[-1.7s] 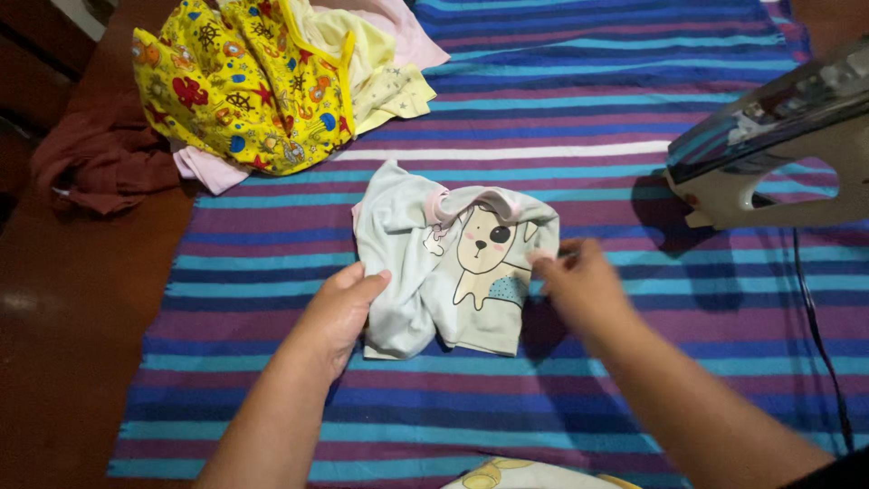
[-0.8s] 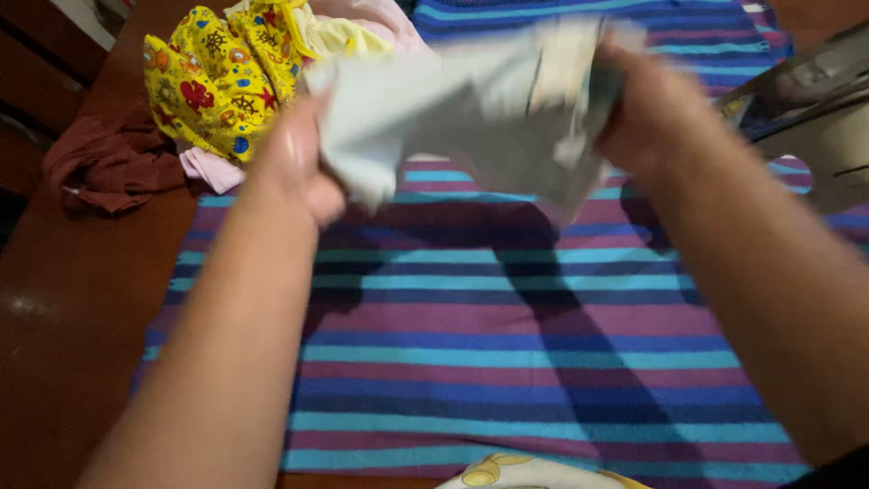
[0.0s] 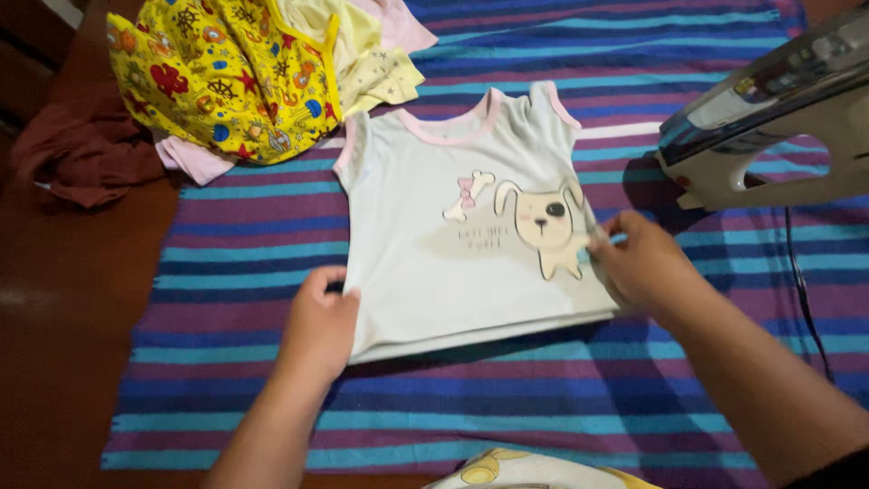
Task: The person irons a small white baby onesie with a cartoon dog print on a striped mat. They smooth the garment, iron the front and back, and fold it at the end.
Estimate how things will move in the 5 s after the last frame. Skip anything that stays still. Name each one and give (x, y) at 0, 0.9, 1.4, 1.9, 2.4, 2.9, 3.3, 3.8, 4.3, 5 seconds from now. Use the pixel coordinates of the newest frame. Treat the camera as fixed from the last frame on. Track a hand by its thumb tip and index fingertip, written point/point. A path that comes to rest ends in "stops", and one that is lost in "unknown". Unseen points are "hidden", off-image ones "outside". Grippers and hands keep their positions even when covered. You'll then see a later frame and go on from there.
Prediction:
white baby shirt with dog print: (468, 231) (476, 250) (473, 227) (467, 228) (467, 228) (467, 228) (467, 228) (467, 228) (467, 228) (476, 218)
cream and chrome electric iron: (777, 125) (777, 125) (777, 125) (777, 125) (777, 125) (777, 125) (811, 105) (686, 128) (655, 135) (612, 84)
left hand: (358, 289)/(352, 274) (321, 142)/(314, 135) (352, 176)/(302, 138) (397, 226)/(370, 184) (408, 342)/(399, 285) (482, 315)/(466, 267) (509, 315)/(497, 258) (492, 292)/(486, 255) (487, 129)/(486, 112) (527, 72)/(525, 62)
right hand: (589, 249)/(599, 245) (587, 87)/(598, 70) (574, 132)/(606, 86) (521, 190)/(535, 148) (529, 307)/(518, 254) (675, 245)/(703, 247) (787, 152)/(821, 145) (686, 98)/(692, 119) (572, 203)/(592, 205) (554, 150)/(578, 158)

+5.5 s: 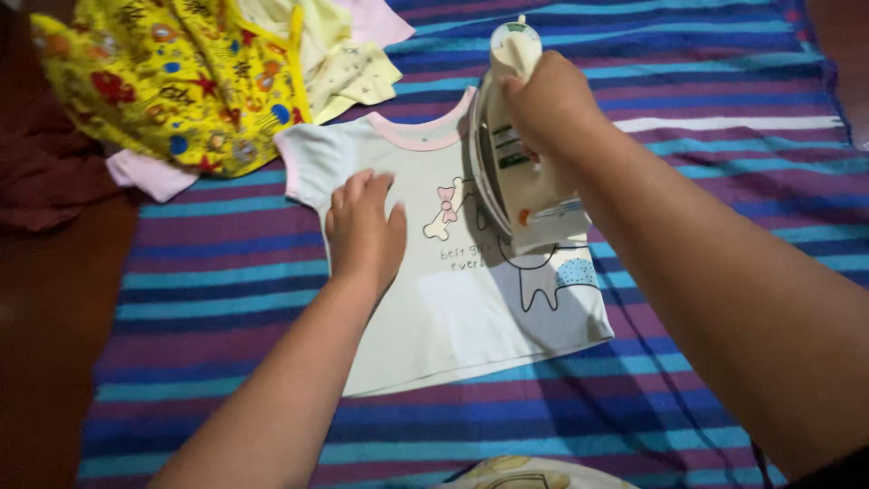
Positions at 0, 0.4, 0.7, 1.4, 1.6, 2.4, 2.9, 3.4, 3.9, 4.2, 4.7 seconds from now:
white baby shirt with dog print: (455, 244) (455, 244) (455, 244) (455, 244) (455, 244) (455, 244) (435, 253) stops
cream and chrome electric iron: (523, 149) (541, 259) (529, 211) (542, 275) (511, 229) (460, 224) (421, 191) (423, 211) (409, 239) (425, 288) (418, 290)
left hand: (401, 206)/(394, 176) (370, 231)/(350, 193) (368, 230)/(349, 194) (368, 233)/(350, 197) (366, 232)/(348, 196) (343, 181)/(340, 159) (297, 132)/(286, 128) (323, 245)/(303, 228) (348, 327)/(330, 302) (345, 366)/(336, 349) (320, 380)/(328, 376)
right hand: (505, 82)/(530, 86) (522, 201)/(550, 194) (508, 159)/(537, 159) (515, 232)/(545, 227) (484, 184)/(517, 184) (423, 187)/(449, 176) (376, 150)/(406, 141) (389, 174)/(411, 167) (365, 211)/(397, 195) (392, 272)/(415, 250) (374, 282)/(384, 258)

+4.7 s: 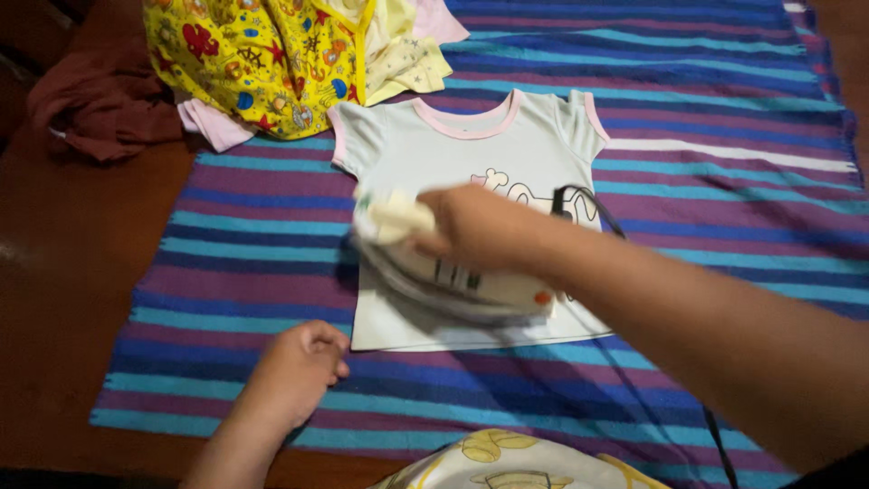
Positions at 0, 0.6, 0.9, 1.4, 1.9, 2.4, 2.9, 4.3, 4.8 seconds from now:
cream and chrome electric iron: (452, 258) (597, 304) (589, 241) (567, 160) (563, 158) (584, 245) (563, 179) (445, 167) (459, 236)
left hand: (339, 343)/(345, 341) (437, 292)/(428, 253) (436, 291)/(427, 250) (435, 290)/(425, 249) (434, 289)/(424, 249) (431, 289)/(422, 249) (432, 289)/(423, 248) (426, 297)/(415, 256) (370, 304)/(363, 265)
right hand: (410, 247)/(420, 228) (579, 259)/(601, 250) (583, 182)/(610, 195) (554, 102)/(577, 118) (547, 95)/(569, 100) (576, 193)/(607, 198) (551, 118)/(577, 124) (413, 117)/(440, 114) (424, 202)/(449, 197)

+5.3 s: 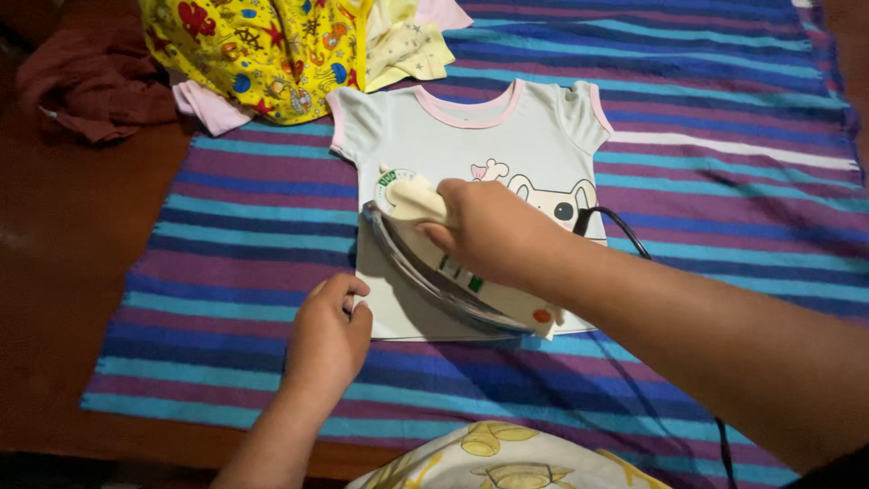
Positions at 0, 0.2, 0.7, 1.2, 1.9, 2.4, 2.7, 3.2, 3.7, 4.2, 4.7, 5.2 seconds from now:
cream and chrome electric iron: (459, 255) (445, 232) (464, 325) (588, 224) (602, 206) (576, 133) (591, 211) (578, 176) (589, 288) (543, 170) (548, 270) (485, 182)
left hand: (361, 306)/(361, 289) (359, 318)/(362, 305) (329, 286)/(334, 282) (371, 267)/(364, 253) (371, 268)/(364, 256) stops
right hand: (422, 233)/(448, 218) (407, 201)/(436, 194) (437, 330)/(439, 291) (574, 174)/(600, 167) (600, 143)/(627, 148) (563, 72)/(589, 90) (584, 155)/(610, 159) (567, 120)/(593, 122) (578, 245)/(596, 232) (527, 115)/(550, 117) (524, 251)/(545, 228) (459, 144)/(473, 134)

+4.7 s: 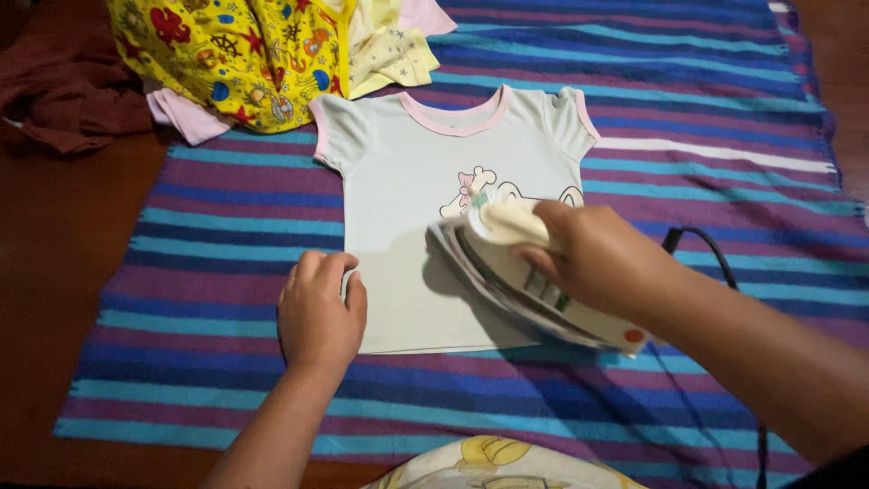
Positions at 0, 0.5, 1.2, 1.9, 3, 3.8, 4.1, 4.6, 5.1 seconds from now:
white baby shirt with dog print: (464, 227) (464, 227) (464, 227) (464, 227) (464, 227) (458, 235) (447, 226) (414, 302) (403, 293)
cream and chrome electric iron: (536, 274) (473, 186) (453, 210) (535, 281) (774, 135) (784, 173) stops
left hand: (357, 276)/(351, 263) (355, 280)/(351, 267) (351, 280)/(351, 269) (356, 261)/(341, 247) (348, 263)/(332, 249) (363, 228)/(356, 233) (312, 223)/(317, 224) (324, 262)/(322, 253) (497, 204)/(499, 166)
right hand: (512, 256)/(532, 233) (446, 149)/(460, 138) (423, 175)/(450, 167) (517, 249)/(535, 225) (768, 177)/(798, 165) (566, 271)/(592, 263) (548, 275)/(550, 269) (552, 221)/(568, 233) (549, 148)/(562, 156)

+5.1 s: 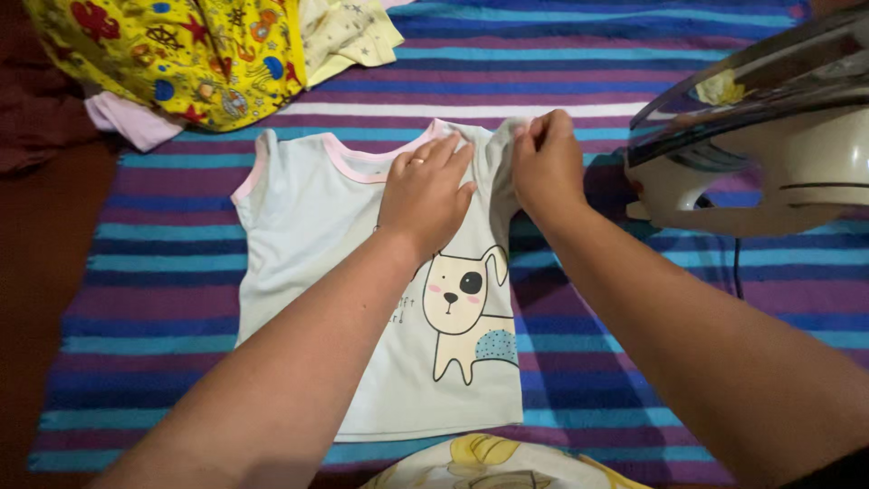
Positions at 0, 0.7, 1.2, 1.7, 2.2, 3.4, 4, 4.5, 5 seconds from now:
cream and chrome electric iron: (754, 139) (754, 139) (754, 139) (754, 139) (680, 117) (579, 201) (539, 203) (572, 177) (554, 173)
left hand: (469, 189)/(469, 150) (469, 179)/(475, 139) (472, 217)/(463, 165) (470, 227)/(461, 178) (465, 230)/(456, 179) (466, 229)/(456, 180) (388, 200)/(381, 167) (304, 207)/(286, 169) (301, 204)/(281, 166)
right hand: (520, 129)/(534, 136) (492, 171)/(488, 150) (527, 238)/(530, 188) (678, 211)/(747, 198) (694, 81)/(686, 104) (570, 156)/(591, 134) (518, 159)/(537, 142) (557, 127)/(586, 123) (541, 123)/(569, 120)

